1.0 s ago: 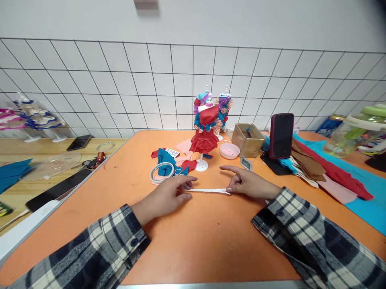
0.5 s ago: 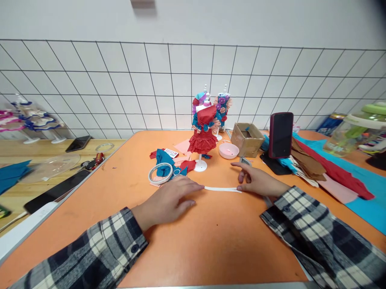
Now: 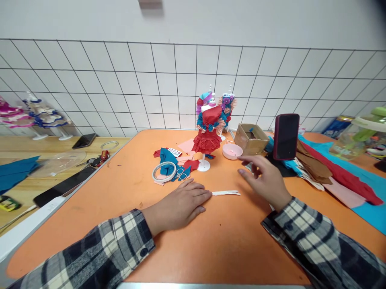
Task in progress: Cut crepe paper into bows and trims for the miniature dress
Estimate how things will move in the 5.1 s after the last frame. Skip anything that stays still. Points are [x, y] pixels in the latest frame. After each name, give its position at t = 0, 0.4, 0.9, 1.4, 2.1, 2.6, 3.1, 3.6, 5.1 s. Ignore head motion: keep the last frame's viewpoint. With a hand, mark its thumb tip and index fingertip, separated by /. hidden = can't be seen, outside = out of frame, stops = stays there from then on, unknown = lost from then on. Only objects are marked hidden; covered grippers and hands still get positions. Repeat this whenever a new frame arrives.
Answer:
white tape backing strip: [221, 193] [213, 193] [207, 188] [211, 192] [208, 196] [233, 174] [241, 176] [224, 180] [228, 182]
left hand: [206, 209]/[215, 198] [203, 209]/[215, 193] [206, 189]/[208, 181] [204, 192]/[201, 196] [201, 194]/[203, 190] [199, 193]/[201, 186] [199, 194]/[200, 191] [216, 208]/[216, 192] [219, 197]/[220, 179]
right hand: [239, 170]/[237, 160] [218, 196]/[217, 195] [216, 192]/[215, 193] [222, 188]/[223, 190] [216, 194]/[227, 160] [245, 176]/[247, 154] [257, 178]/[249, 169] [238, 181]/[234, 165] [233, 178]/[235, 151]

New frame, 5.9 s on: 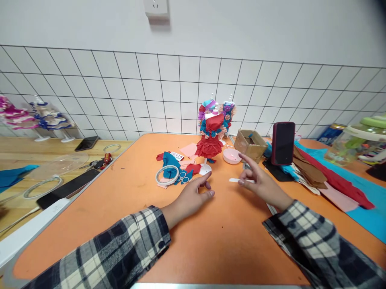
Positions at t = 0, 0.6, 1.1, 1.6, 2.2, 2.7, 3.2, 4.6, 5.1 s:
white tape backing strip: [241, 181] [256, 184] [256, 172] [276, 192] stops
small pink crepe paper piece: hidden hidden hidden hidden hidden [196, 196] [196, 196] [211, 200] [211, 196]
small teal crepe paper piece: hidden [188, 176] [188, 176] [188, 178] [193, 195] [196, 188] [182, 176] [204, 182] [204, 182]
left hand: [213, 195]/[213, 174] [216, 203]/[220, 179] [179, 181]/[176, 178] [170, 180]/[167, 182] [175, 182]/[180, 179] [193, 180]/[194, 190] [177, 167]/[178, 174] [211, 200]/[206, 199] [211, 200]/[207, 200]
right hand: [240, 180]/[242, 156] [256, 184]/[260, 166] [255, 177]/[273, 152] [197, 187]/[191, 163] [201, 195]/[193, 173] [204, 190]/[200, 168] [209, 199]/[197, 174] [213, 196]/[215, 178] [211, 192]/[215, 178]

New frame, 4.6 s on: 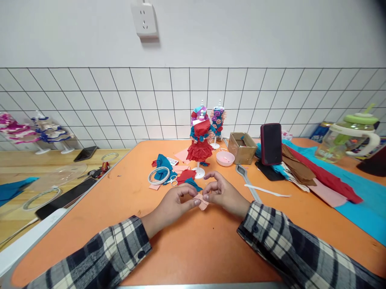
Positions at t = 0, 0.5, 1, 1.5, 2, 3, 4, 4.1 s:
small pink crepe paper piece: [201, 202] [202, 199] [202, 193] [204, 212] [201, 206] [196, 196] stops
left hand: [202, 202]/[198, 202] [202, 202]/[199, 202] [195, 200]/[196, 204] [199, 217]/[204, 224] [199, 215]/[199, 213] [194, 207]/[197, 211] [194, 205]/[199, 207] [194, 205]/[199, 206]
right hand: [203, 198]/[206, 181] [202, 195]/[206, 180] [211, 189]/[212, 177] [213, 193]/[209, 179] [218, 192]/[207, 173] [201, 209]/[196, 191] [202, 205]/[197, 191] [202, 206]/[197, 192]

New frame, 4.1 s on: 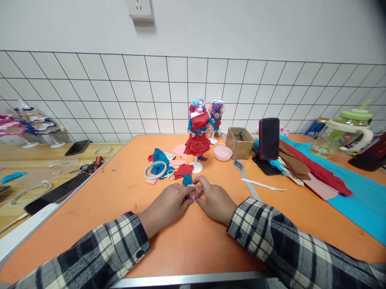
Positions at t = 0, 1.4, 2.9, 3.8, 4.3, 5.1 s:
small pink crepe paper piece: [194, 192] [194, 197] [195, 198] [197, 202] [198, 202] [196, 198]
small teal crepe paper piece: [188, 180] [188, 180] [190, 181] [194, 187] stops
right hand: [199, 199]/[194, 186] [199, 200]/[195, 186] [200, 197]/[197, 179] [211, 195]/[197, 179] [203, 189]/[199, 177] [199, 199]/[194, 186]

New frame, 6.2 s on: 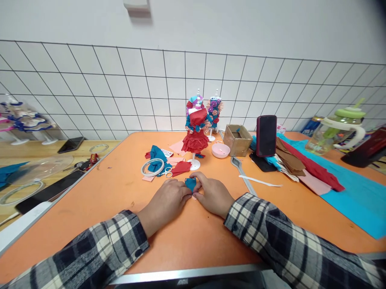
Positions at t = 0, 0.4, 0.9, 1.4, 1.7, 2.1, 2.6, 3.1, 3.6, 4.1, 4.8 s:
small teal crepe paper piece: [191, 184] [190, 185] [191, 185] [191, 187] [191, 188] [192, 190] [191, 191] [192, 193] [191, 188] [190, 182] [194, 184]
left hand: [191, 195]/[192, 199] [191, 195]/[192, 199] [191, 194]/[192, 196] [192, 194]/[193, 197] [191, 194]/[192, 197] [190, 194]/[191, 196] [191, 194]/[191, 195] [190, 193]/[191, 196] [191, 193]/[192, 197] [189, 183]/[187, 186] [188, 189]/[191, 191]
right hand: [196, 196]/[191, 179] [195, 197]/[191, 179] [196, 194]/[191, 182] [196, 195]/[192, 180] [196, 195]/[191, 182] [196, 194]/[191, 180] [196, 194]/[191, 181] [196, 195]/[192, 181] [196, 192]/[191, 178] [190, 191]/[193, 187] [193, 195]/[198, 181]

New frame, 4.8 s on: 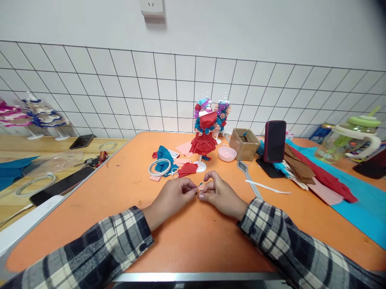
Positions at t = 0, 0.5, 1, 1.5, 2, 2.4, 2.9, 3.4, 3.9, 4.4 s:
small pink crepe paper piece: [200, 191] [200, 189] [189, 173] [193, 184] [195, 180] [193, 182] [195, 184] [196, 186] [194, 188] [197, 181]
small teal crepe paper piece: [200, 185] [200, 185] [191, 176] [195, 188] [197, 185] [195, 186] [197, 189] [197, 191] [192, 187] [197, 177]
left hand: [195, 190]/[198, 192] [193, 190]/[196, 192] [191, 177]/[192, 176] [192, 190]/[196, 189] [193, 186]/[196, 185] [192, 187]/[196, 186] [194, 191]/[196, 190] [195, 192]/[198, 191] [197, 180]/[193, 183] [197, 183]/[196, 185]
right hand: [200, 197]/[205, 183] [199, 201]/[201, 178] [202, 195]/[203, 173] [207, 179]/[205, 170] [206, 176]/[201, 176] [201, 188]/[198, 182] [198, 192]/[201, 190] [197, 193]/[197, 191] [198, 188]/[194, 190] [199, 183]/[200, 185]

